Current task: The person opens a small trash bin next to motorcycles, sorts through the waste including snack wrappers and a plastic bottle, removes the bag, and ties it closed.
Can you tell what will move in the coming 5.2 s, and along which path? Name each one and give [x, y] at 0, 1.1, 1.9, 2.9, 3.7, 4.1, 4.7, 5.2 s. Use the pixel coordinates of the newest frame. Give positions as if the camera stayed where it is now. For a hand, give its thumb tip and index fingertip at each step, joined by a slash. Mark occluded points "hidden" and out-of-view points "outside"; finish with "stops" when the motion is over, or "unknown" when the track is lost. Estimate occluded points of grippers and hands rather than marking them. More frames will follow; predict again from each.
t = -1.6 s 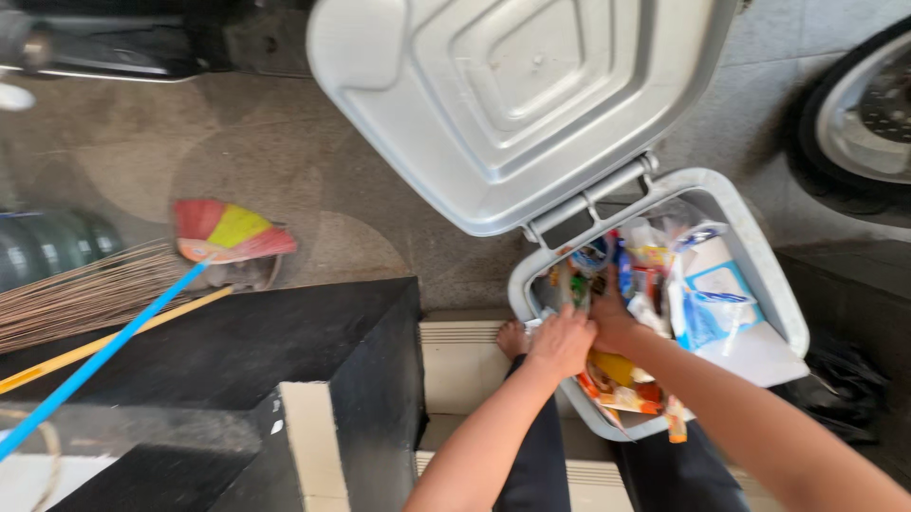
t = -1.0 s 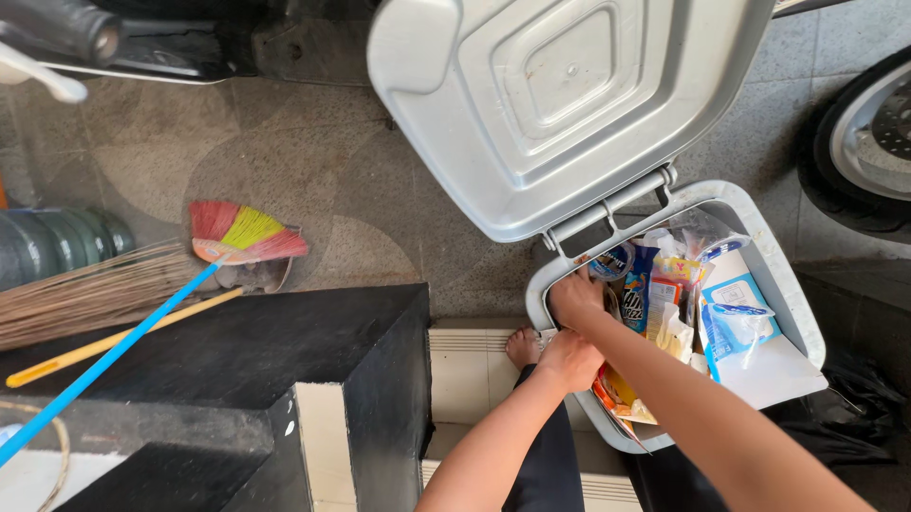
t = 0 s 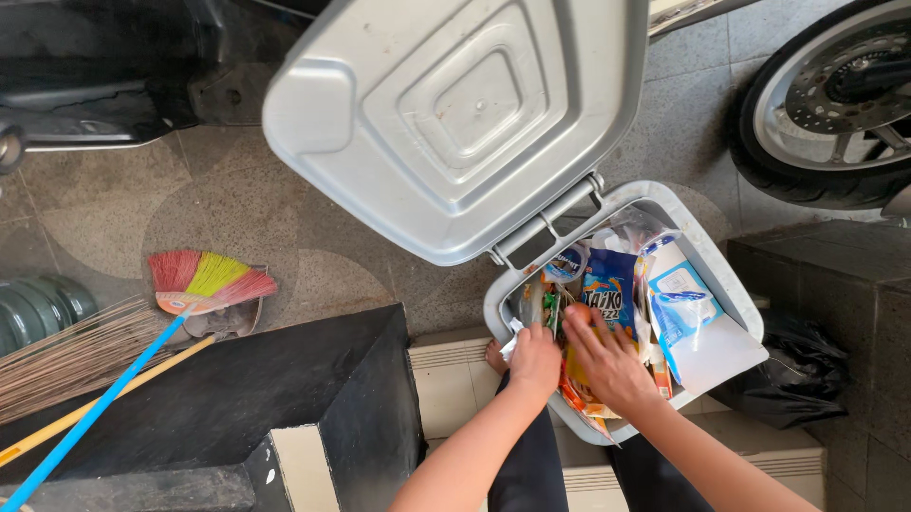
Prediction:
gray trash bin with hinged lid: [621, 313] [608, 293] [613, 296] [601, 299] [585, 306] [576, 285] [574, 280] [598, 284]
blue and yellow snack wrapper: [605, 302] [586, 287] [597, 274] [580, 290] stops
blue and white face mask package: [692, 313] [692, 293] [710, 296] [752, 299] stops
orange snack wrapper: [584, 395] [584, 395] [584, 395] [569, 369] [575, 377] [565, 341] hidden hidden
left hand: [548, 361]/[544, 355] [544, 339]/[544, 341] [570, 362]/[570, 359] [539, 355]/[552, 341] [527, 380]/[527, 379] [546, 371]/[545, 366] [543, 364]/[550, 362] [578, 349]/[572, 331]
right hand: [590, 358]/[571, 317] [595, 323]/[627, 262] [611, 299]/[640, 250] [590, 374]/[592, 366] [582, 381]/[576, 365] [575, 332]/[571, 327] [562, 320]/[573, 311] [575, 327]/[576, 321]

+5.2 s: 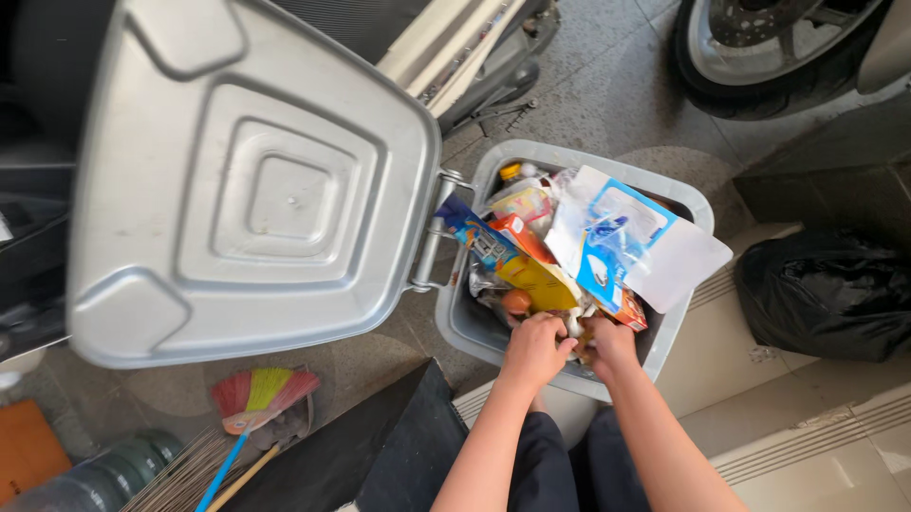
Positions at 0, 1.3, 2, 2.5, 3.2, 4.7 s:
gray trash bin with hinged lid: [574, 270] [604, 251] [615, 256] [615, 259] [621, 263] [614, 274]
blue and yellow snack wrapper: [510, 260] [551, 240] [578, 302] [595, 304] [618, 309] [628, 312]
left hand: [575, 342]/[565, 325] [518, 283]/[518, 277] [538, 277]/[524, 285] [530, 281]/[523, 289] [536, 294]/[539, 290] [524, 325]/[519, 320]
right hand: [585, 319]/[587, 313] [571, 241]/[585, 213] [553, 324]/[557, 293] [562, 314]/[568, 315] [598, 340]/[591, 338] [578, 334]/[574, 332]

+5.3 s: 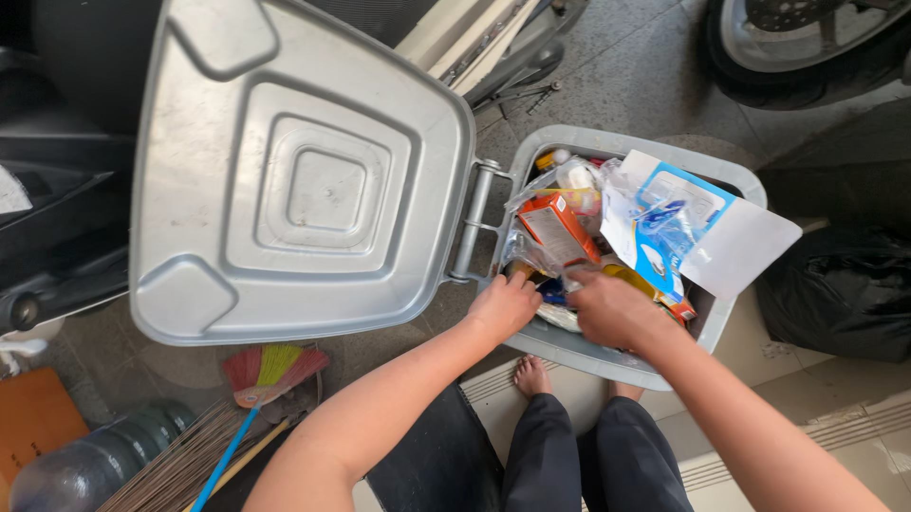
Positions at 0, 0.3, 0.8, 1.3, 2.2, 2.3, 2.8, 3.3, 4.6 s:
gray trash bin with hinged lid: [626, 256] [624, 252] [625, 246] [633, 253] [635, 254] [638, 250] [642, 238] [641, 251] [622, 266]
clear plastic bottle with yellow cap: [551, 168] [551, 168] [551, 168] [551, 168] [551, 168] [550, 164] [549, 166] [576, 202] [622, 274]
blue and yellow snack wrapper: [623, 282] [626, 311] stops
orange cardboard box: [558, 232] [549, 209] [566, 215] hidden hidden hidden hidden hidden hidden
left hand: [523, 308]/[524, 301] [524, 306]/[525, 300] [521, 294]/[521, 288] [533, 285]/[531, 285] [533, 273]/[535, 271] [531, 271]/[532, 270] [540, 269]/[537, 265] [535, 279]/[537, 275] [554, 227]/[554, 223]
right hand: [585, 312]/[567, 305] [534, 276]/[529, 237] [563, 271]/[545, 233] [561, 297]/[554, 290] [573, 170]/[584, 166] [559, 164]/[574, 157] [547, 179]/[565, 161] [567, 173]/[590, 142] [646, 277]/[667, 262]

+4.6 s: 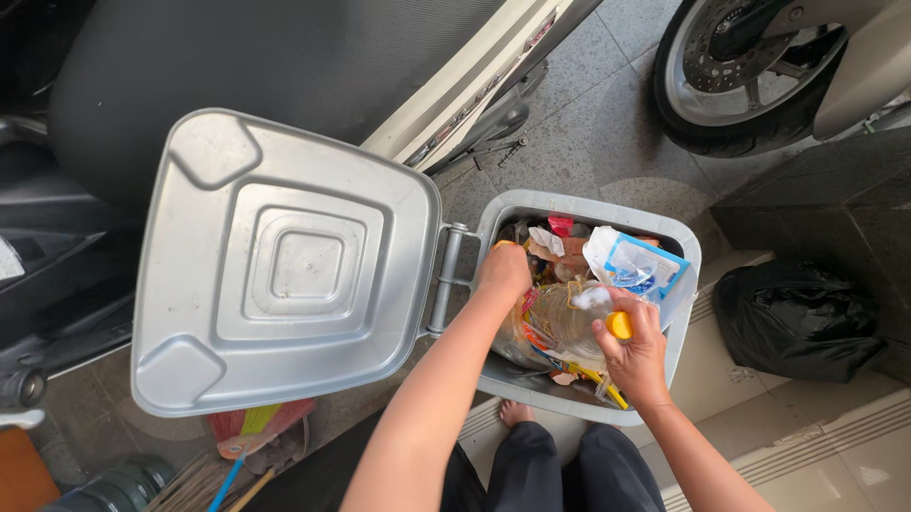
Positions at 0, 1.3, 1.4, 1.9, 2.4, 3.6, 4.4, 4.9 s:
gray trash bin with hinged lid: [581, 307] [568, 316] [566, 315] [561, 315] [549, 302] [555, 322] [544, 317] [550, 326]
clear plastic bottle with yellow cap: [572, 320] [588, 337] [589, 338] [584, 341] [545, 318] [534, 384] stops
blue and white face mask package: [641, 270] [641, 270] [641, 270] [641, 270] [641, 270] [573, 277] [535, 311] [575, 314]
clear plastic bag of waste: [524, 327] [510, 322] [509, 321] [498, 330] [492, 307] [491, 331] [489, 341] [493, 341]
left hand: [517, 272]/[517, 268] [516, 245]/[513, 246] [516, 247]/[512, 249] [485, 276]/[484, 280] [521, 240]/[519, 241] [481, 265]/[482, 259] [477, 262]/[476, 262] [478, 290]/[470, 254]
right hand: [594, 322]/[611, 307] [586, 360]/[609, 348] [588, 363]/[610, 350] [586, 366]/[605, 346] [543, 326]/[560, 312] [559, 289]/[603, 237] [538, 321]/[531, 279] [516, 299]/[531, 243]

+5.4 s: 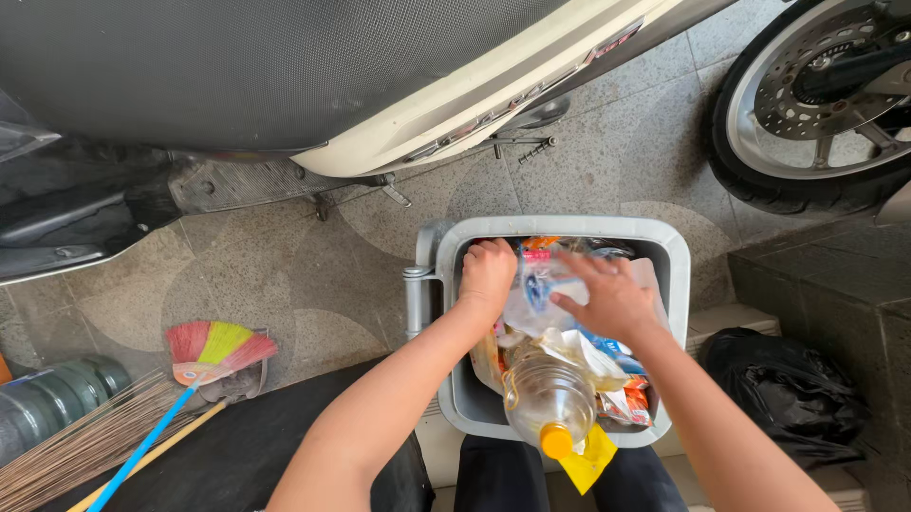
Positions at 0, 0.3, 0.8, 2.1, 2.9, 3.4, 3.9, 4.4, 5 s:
gray trash bin with hinged lid: [561, 330] [553, 330] [508, 328] [438, 345] [416, 350] [407, 354] [389, 358] [364, 340] [411, 321]
blue and white face mask package: [581, 313] [567, 319] [521, 320] stops
clear plastic bag of waste: [498, 330] [499, 327] [469, 341] [433, 350] [414, 376] [425, 372] [428, 380] [395, 377] [412, 334]
left hand: [491, 259]/[490, 256] [479, 271]/[479, 269] [422, 328]/[420, 321] [389, 351]/[377, 352] [352, 350]/[358, 352] [345, 354]/[351, 359] [346, 369]/[344, 374] [322, 379]/[318, 377] [352, 292]/[356, 291]
right hand: [552, 302]/[558, 248] [535, 311]/[529, 281] [485, 312]/[471, 285] [397, 273]/[407, 257] [368, 327]/[355, 329] [380, 311]/[391, 305] [377, 315]/[377, 311] [340, 302]/[340, 294] [387, 228]/[396, 201]

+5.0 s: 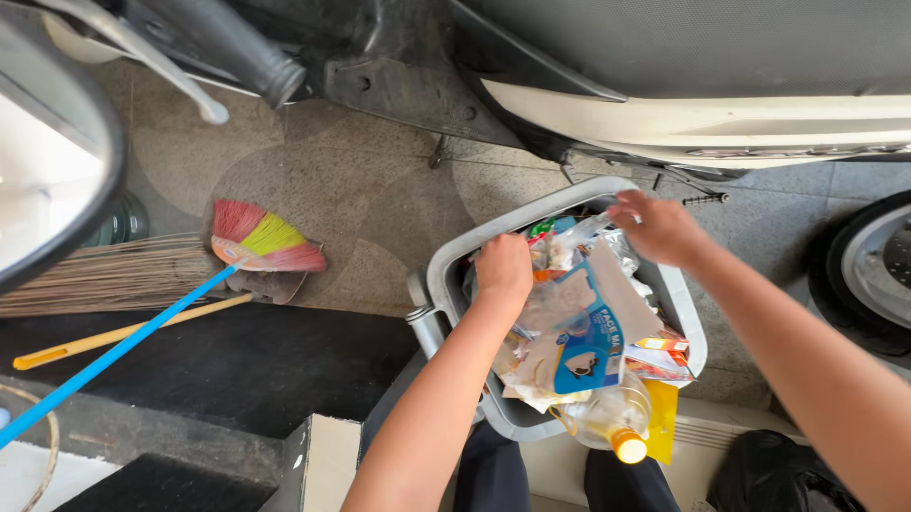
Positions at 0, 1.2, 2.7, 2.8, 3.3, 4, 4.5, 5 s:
gray trash bin with hinged lid: [567, 309] [596, 312] [603, 328] [596, 332] [581, 304] [542, 306] [522, 305] [514, 307]
blue and yellow snack wrapper: [659, 420] [659, 420] [659, 420] [659, 420] [659, 420] [659, 420] [659, 420] [591, 302]
orange snack wrapper: hidden hidden [605, 414] [651, 414] [735, 322] [570, 234] [579, 256] [579, 256]
orange cardboard box: hidden [671, 329] [671, 329] [671, 329] [671, 329] [559, 247] [543, 251] [543, 251]
clear plastic bag of waste: [548, 320] [569, 294] [569, 294] [569, 294] [585, 275] [507, 273] [493, 278] [487, 276]
left hand: [515, 254]/[515, 254] [504, 270]/[504, 266] [597, 250]/[578, 231] [597, 263]/[578, 224] [576, 217]/[571, 219] [470, 248]/[472, 249] [470, 223]/[469, 217] [473, 220]/[470, 220]
right hand: [611, 212]/[618, 190] [734, 347]/[715, 352] [584, 410]/[582, 410] [635, 413]/[629, 417] [686, 325]/[704, 323] [547, 287]/[569, 261] [564, 281]/[573, 284] [586, 293]/[589, 285]

